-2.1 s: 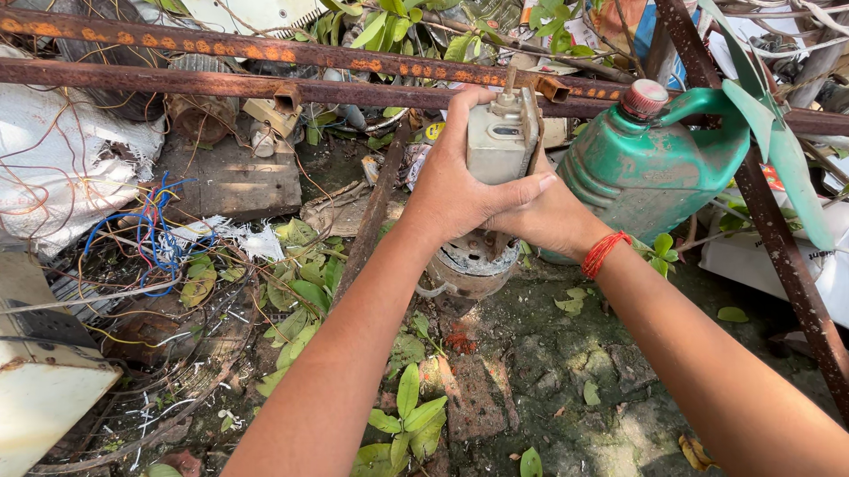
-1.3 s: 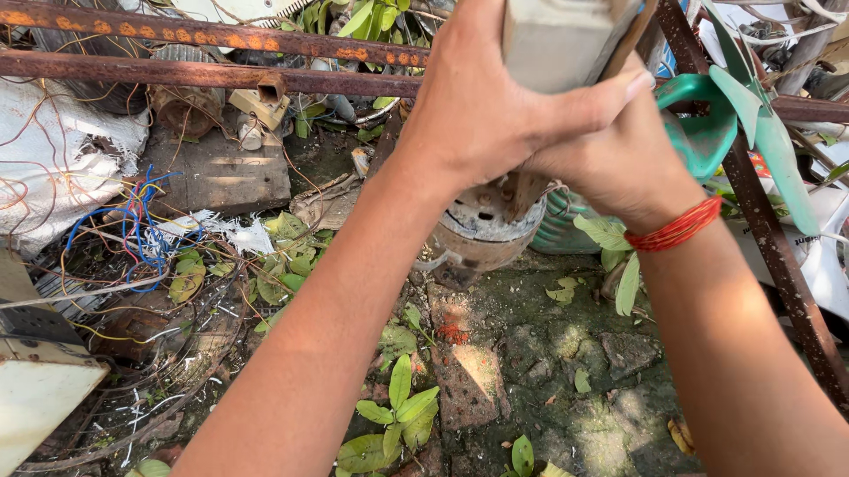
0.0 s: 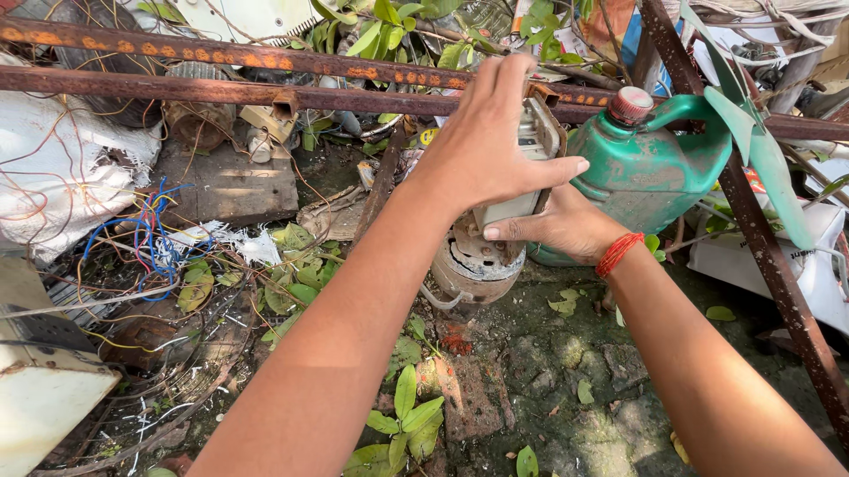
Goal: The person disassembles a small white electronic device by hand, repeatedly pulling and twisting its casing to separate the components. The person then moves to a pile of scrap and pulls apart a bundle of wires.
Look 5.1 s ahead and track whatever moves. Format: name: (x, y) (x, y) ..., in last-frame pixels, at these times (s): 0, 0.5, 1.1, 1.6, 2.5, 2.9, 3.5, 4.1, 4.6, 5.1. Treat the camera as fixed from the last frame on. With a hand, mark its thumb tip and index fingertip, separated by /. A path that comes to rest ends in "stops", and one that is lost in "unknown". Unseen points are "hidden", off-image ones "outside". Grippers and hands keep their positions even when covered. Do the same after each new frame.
rusty motor with white control box: (499, 212) (488, 212) (467, 210) (451, 209) (473, 218) (480, 217) (480, 219) (482, 217) (477, 216) (475, 229)
left hand: (578, 166)/(523, 52) (576, 151)/(529, 131) (546, 139)/(491, 122) (518, 133)/(460, 126) (547, 134)/(500, 113) (558, 134)/(508, 120) (554, 135)/(505, 126) (551, 129)/(500, 121) (541, 112)/(488, 111) (563, 81)/(477, 65)
right hand: (493, 236)/(495, 175) (481, 247)/(486, 161) (515, 282)/(507, 215) (499, 236)/(491, 219) (524, 215)/(536, 205) (556, 220)/(555, 213) (550, 261)/(554, 268) (544, 215)/(552, 208) (468, 203)/(522, 58) (451, 164)/(533, 82)

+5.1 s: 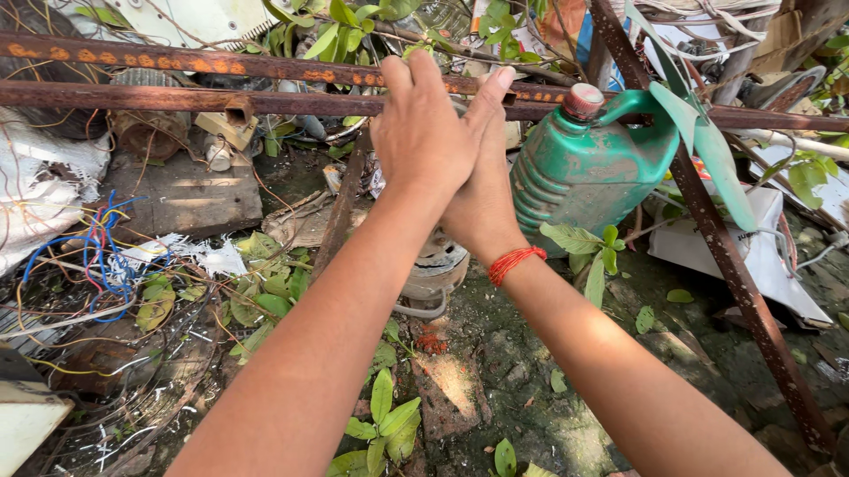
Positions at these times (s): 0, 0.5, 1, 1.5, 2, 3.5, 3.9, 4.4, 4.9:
rusty motor with white control box: (435, 228) (443, 211) (461, 206) (500, 145) (445, 232) (451, 221) (451, 209) (464, 215) (456, 217)
left hand: (510, 79)/(427, 65) (502, 147)/(430, 90) (525, 172)/(452, 110) (600, 87)/outside (503, 200)/(432, 139) (499, 191)/(448, 132) (514, 167)/(445, 108) (526, 189)/(470, 111) (508, 190)/(456, 128)
right hand: (408, 164)/(482, 81) (429, 192)/(502, 68) (434, 188)/(498, 112) (460, 107)/(539, 14) (424, 222)/(480, 143) (438, 208)/(491, 128) (447, 201)/(494, 111) (451, 208)/(505, 130) (441, 211)/(493, 134)

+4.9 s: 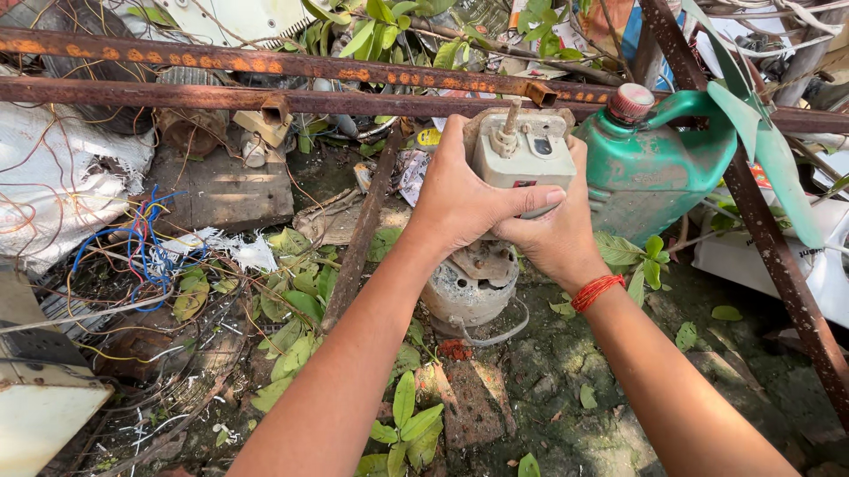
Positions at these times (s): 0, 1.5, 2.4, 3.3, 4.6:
rusty motor with white control box: (497, 223) (487, 225) (515, 218) (488, 210) (483, 205)
left hand: (557, 197)/(500, 130) (539, 203)/(479, 131) (581, 202)/(522, 117) (541, 108)/(530, 86) (543, 107)/(523, 55)
right hand: (481, 215)/(540, 136) (481, 218)/(528, 139) (504, 215)/(557, 136) (475, 215)/(509, 128) (502, 195)/(489, 70)

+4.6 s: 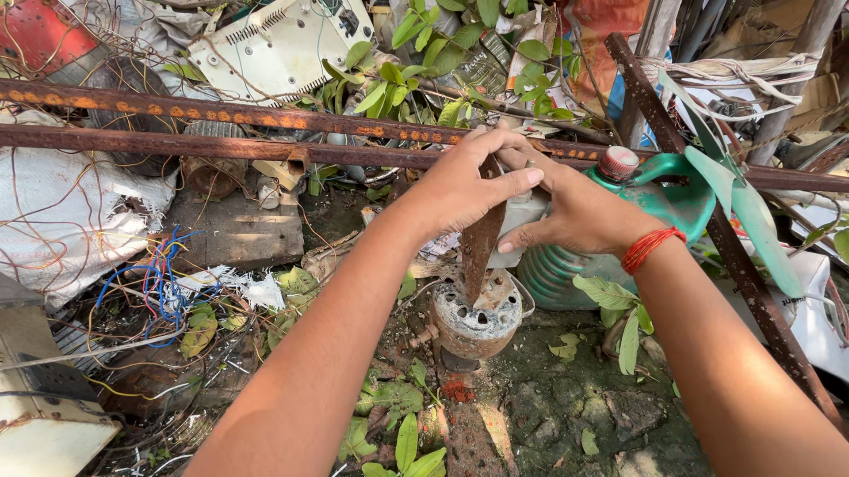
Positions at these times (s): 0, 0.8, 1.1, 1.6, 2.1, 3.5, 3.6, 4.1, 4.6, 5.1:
left hand: (539, 179)/(522, 133) (536, 133)/(488, 147) (566, 168)/(529, 161) (560, 163)/(512, 153) (534, 137)/(510, 145) (526, 138)/(499, 159) stops
right hand: (505, 250)/(494, 146) (548, 147)/(519, 179) (535, 152)/(506, 174) (532, 145)/(513, 181) (534, 152)/(506, 176) (491, 274)/(507, 285) (488, 271)/(499, 287) (501, 264)/(494, 283) (514, 282)/(515, 275) (489, 278)/(538, 211)

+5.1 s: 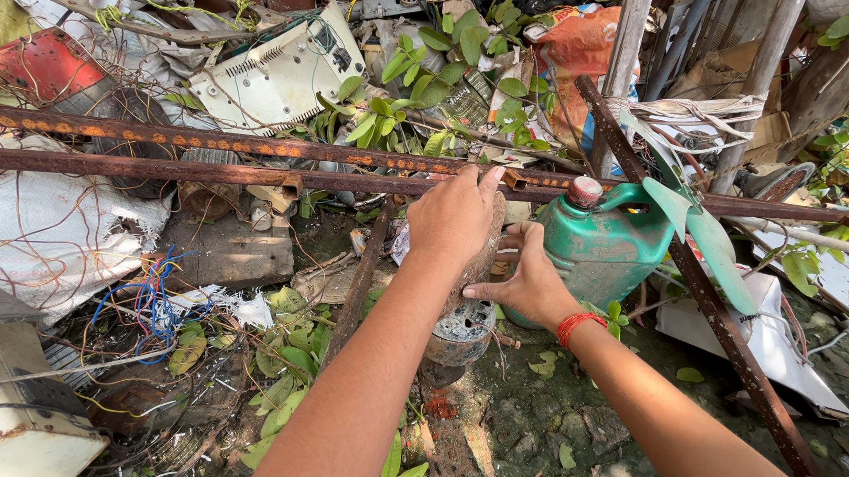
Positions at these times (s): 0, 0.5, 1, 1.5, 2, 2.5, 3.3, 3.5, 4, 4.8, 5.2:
rusty motor with white control box: (470, 282) (458, 287) (442, 282) (439, 287) (455, 288) (469, 287) (468, 291) (473, 293) (473, 292) (467, 293) (461, 291)
left hand: (497, 169)/(475, 183) (478, 170)/(473, 185) (456, 179)/(453, 181) (450, 179)/(443, 189) (461, 195)/(444, 193) (496, 206)/(477, 201) (484, 196)/(467, 198) (493, 204)/(473, 199) (492, 200)/(470, 202) (479, 200)/(460, 203) (469, 192)/(450, 199)
right hand: (466, 291)/(510, 231) (467, 296)/(473, 240) (465, 300)/(473, 229) (455, 237)/(454, 194) (498, 199)/(484, 194) (498, 201)/(497, 193) (511, 215)/(522, 221) (513, 208)/(522, 211) (516, 210)/(523, 211) (518, 201)/(520, 229) (459, 316)/(531, 192)

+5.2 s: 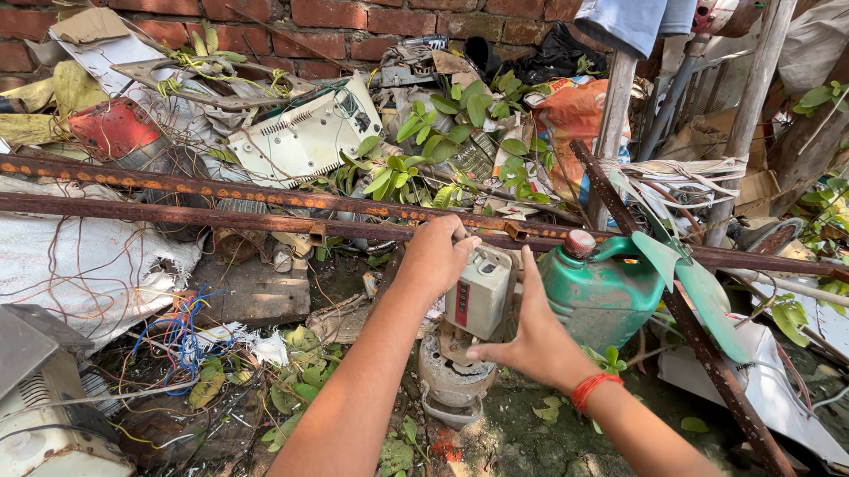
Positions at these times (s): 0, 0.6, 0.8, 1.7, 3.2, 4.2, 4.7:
left hand: (477, 242)/(459, 248) (466, 238)/(453, 238) (456, 238)/(444, 235) (462, 241)/(445, 249) (468, 233)/(440, 240) (499, 226)/(484, 247) (498, 225)/(481, 243)
right hand: (466, 354)/(531, 245) (471, 346)/(505, 262) (471, 343)/(504, 265) (463, 346)/(493, 276) (453, 337)/(479, 297) (484, 341)/(486, 305) (491, 334)/(483, 301)

